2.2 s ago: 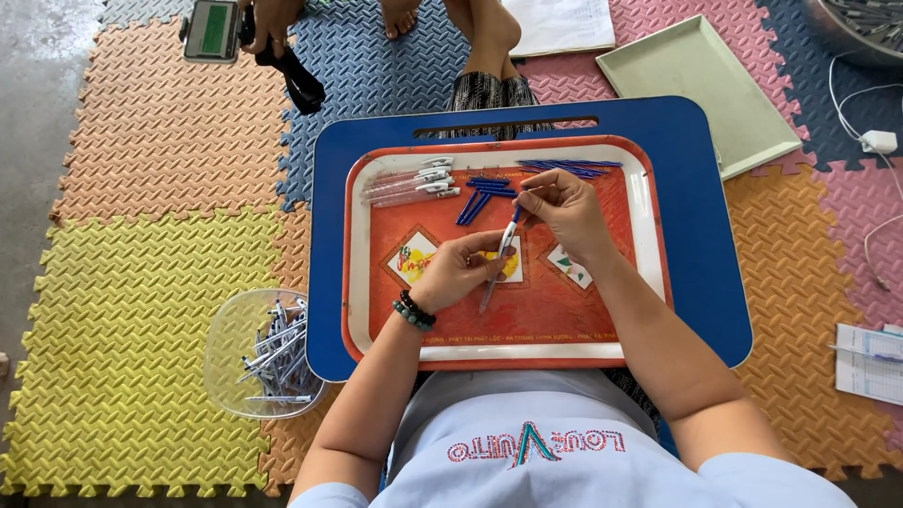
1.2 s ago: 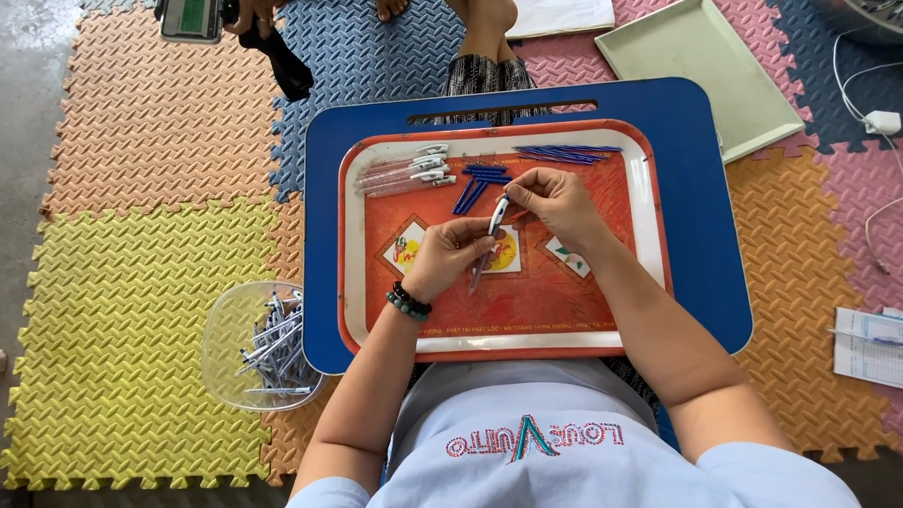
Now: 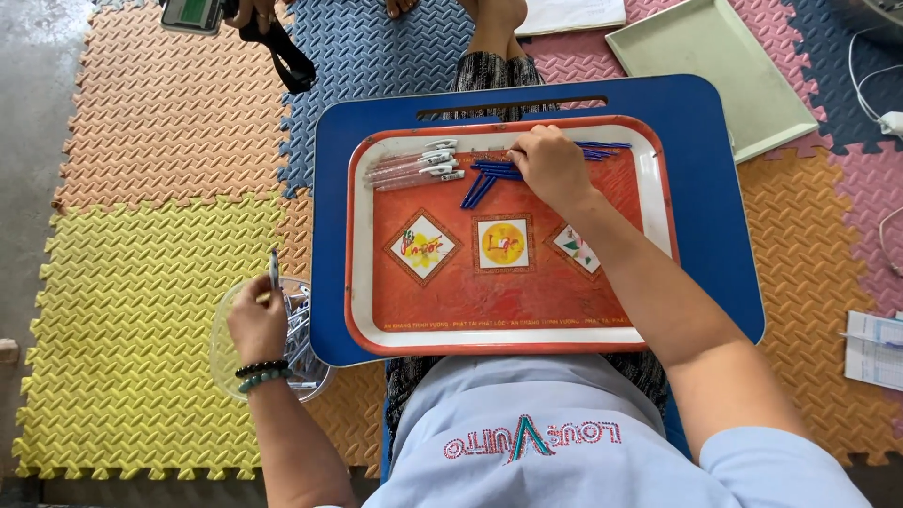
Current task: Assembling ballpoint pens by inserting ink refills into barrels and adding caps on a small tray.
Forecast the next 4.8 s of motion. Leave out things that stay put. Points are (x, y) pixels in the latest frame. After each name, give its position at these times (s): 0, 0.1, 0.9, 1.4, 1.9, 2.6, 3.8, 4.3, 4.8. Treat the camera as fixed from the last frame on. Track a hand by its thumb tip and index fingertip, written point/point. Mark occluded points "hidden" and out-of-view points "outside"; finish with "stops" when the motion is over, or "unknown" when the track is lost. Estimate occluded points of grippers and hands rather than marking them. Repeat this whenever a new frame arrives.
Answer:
clear pen barrel with white clip: (274, 279) (281, 299) (284, 386) stops
clear pen barrel with white clip: hidden hidden (422, 178) (441, 181) (492, 216) (498, 223) (481, 207) (472, 204) (479, 217)
thin blue ink refill: hidden hidden hidden hidden hidden hidden (568, 154) (566, 155) (545, 167)
left hand: (285, 290)/(278, 279) (288, 309)/(284, 303) (413, 187)/(414, 173) (447, 199)/(446, 183) (502, 230)/(499, 215) (504, 230)/(507, 221) (482, 213)/(481, 193) (475, 207)/(472, 190) (488, 219)/(485, 203)
right hand: (514, 153)/(515, 152) (509, 153)/(513, 152) (540, 182)/(536, 174) (548, 163)/(550, 153) (525, 173)/(531, 164) (518, 189)/(489, 196) (575, 161)/(577, 153) (568, 153)/(573, 152) (577, 147)/(576, 144)

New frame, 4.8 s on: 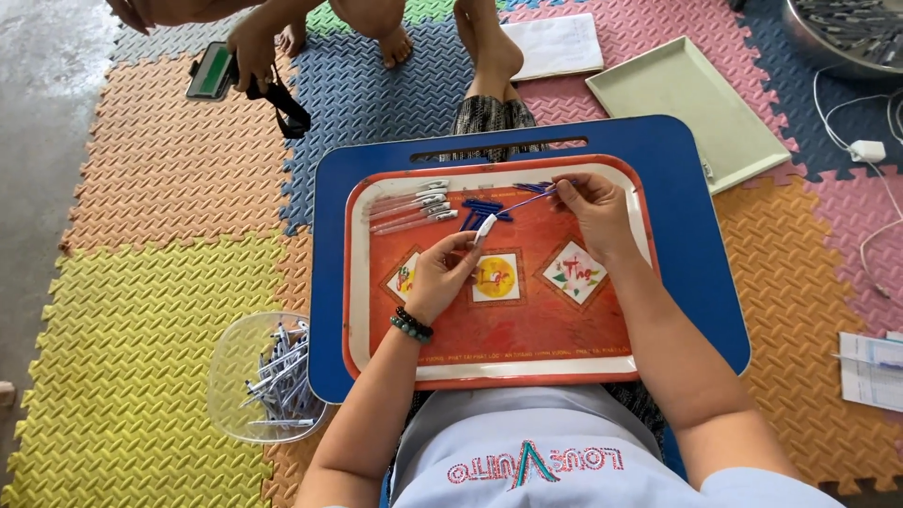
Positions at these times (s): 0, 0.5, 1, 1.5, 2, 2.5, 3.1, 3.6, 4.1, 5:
clear pen barrel with white clip: (470, 248) (472, 252) (465, 244) (429, 226) (448, 236) (466, 241) (476, 266) (481, 272) (488, 279) (487, 278)
short blue pen plunger: hidden hidden hidden hidden (493, 225) (506, 203) (519, 204) (514, 223) (518, 216) (508, 229)
left hand: (479, 250)/(475, 235) (480, 252)/(478, 237) (474, 247)/(472, 230) (434, 227)/(433, 214) (451, 237)/(452, 225) (469, 247)/(467, 228) (479, 263)/(471, 212) (489, 267)/(477, 219) (495, 275)/(490, 233) (499, 275)/(498, 244)
right hand: (559, 181)/(558, 178) (561, 181)/(556, 171) (507, 207)/(503, 196) (480, 236)/(461, 229) (502, 226)/(507, 220) (518, 209)/(520, 197) (534, 192)/(536, 185) (519, 207)/(526, 194) (527, 200)/(533, 188) (510, 210)/(511, 203)

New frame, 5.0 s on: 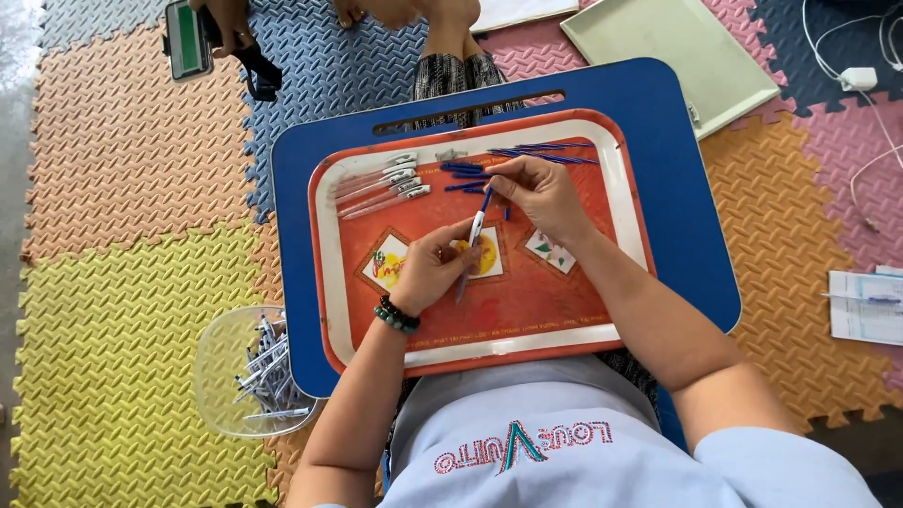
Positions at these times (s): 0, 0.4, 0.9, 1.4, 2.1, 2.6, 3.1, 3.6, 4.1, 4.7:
clear pen barrel with white clip: (470, 254) (447, 235) (449, 223) (449, 222) (281, 244) hidden hidden hidden hidden hidden
clear pen barrel with white clip: (385, 202) (385, 202) (385, 202) (385, 202) (385, 202) (385, 202) (389, 212) (429, 189) (442, 207) (435, 204)
left hand: (482, 249)/(478, 216) (459, 234)/(459, 219) (451, 231)/(452, 220) (452, 229)/(452, 218) (282, 256)/(278, 244) (256, 266)/(246, 253) (384, 210)/(379, 209) (439, 201)/(434, 185) (456, 217)/(445, 206) (448, 214)/(440, 204)
right hand: (487, 178)/(488, 170) (491, 181)/(491, 179) (495, 174)/(492, 174) (491, 182)/(489, 183) (498, 151)/(497, 147) (471, 163)/(475, 157) (481, 175)/(478, 166) (471, 185)/(472, 182) (457, 205)/(459, 206) (451, 229)/(452, 206)

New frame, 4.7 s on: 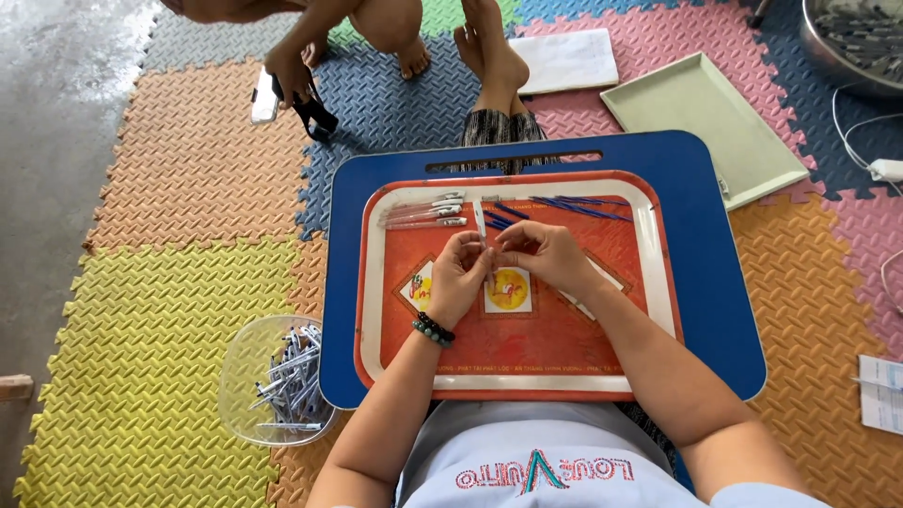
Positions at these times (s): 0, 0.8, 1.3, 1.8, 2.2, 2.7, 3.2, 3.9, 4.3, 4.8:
clear pen barrel with white clip: (483, 237) (484, 238) (487, 239) (511, 255) (511, 257) (492, 245) (489, 248) (497, 257) stops
thin blue ink refill: hidden hidden hidden hidden hidden hidden (569, 193) (533, 220) (549, 208) (554, 204)
left hand: (491, 248)/(484, 239) (492, 249)/(486, 239) (496, 251)/(491, 236) (514, 270)/(511, 251) (513, 270)/(513, 252) (492, 257)/(491, 228) (482, 251)/(485, 234) (494, 260)/(498, 243) stops
right hand: (493, 262)/(496, 241) (498, 252)/(499, 236) (498, 236)/(500, 230) (536, 205)/(537, 202) (529, 216)/(531, 211) (579, 199)/(577, 190) (569, 192)/(571, 192) (533, 214)/(539, 209) (538, 212)/(537, 208) (545, 207)/(543, 204)

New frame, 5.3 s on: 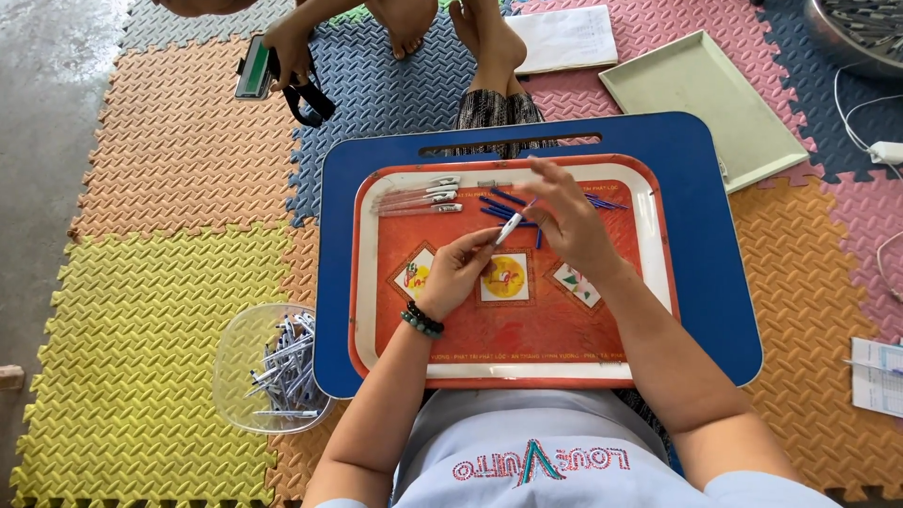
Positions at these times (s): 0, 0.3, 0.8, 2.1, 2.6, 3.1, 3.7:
clear pen barrel with white clip: (495, 244) (482, 236) (491, 260) (505, 275) (501, 269) (505, 253) (502, 255)
left hand: (490, 248)/(496, 230) (479, 238)/(475, 204) (491, 266)/(486, 208) (508, 270)/(515, 248) (505, 265)/(511, 244) (499, 261)/(506, 248) (498, 259)/(511, 251)
right hand: (517, 210)/(509, 191) (520, 229)/(525, 219) (518, 211)/(521, 201) (523, 207)/(530, 196) (520, 209)/(522, 207) (534, 197)/(532, 201) (527, 206)/(526, 211)

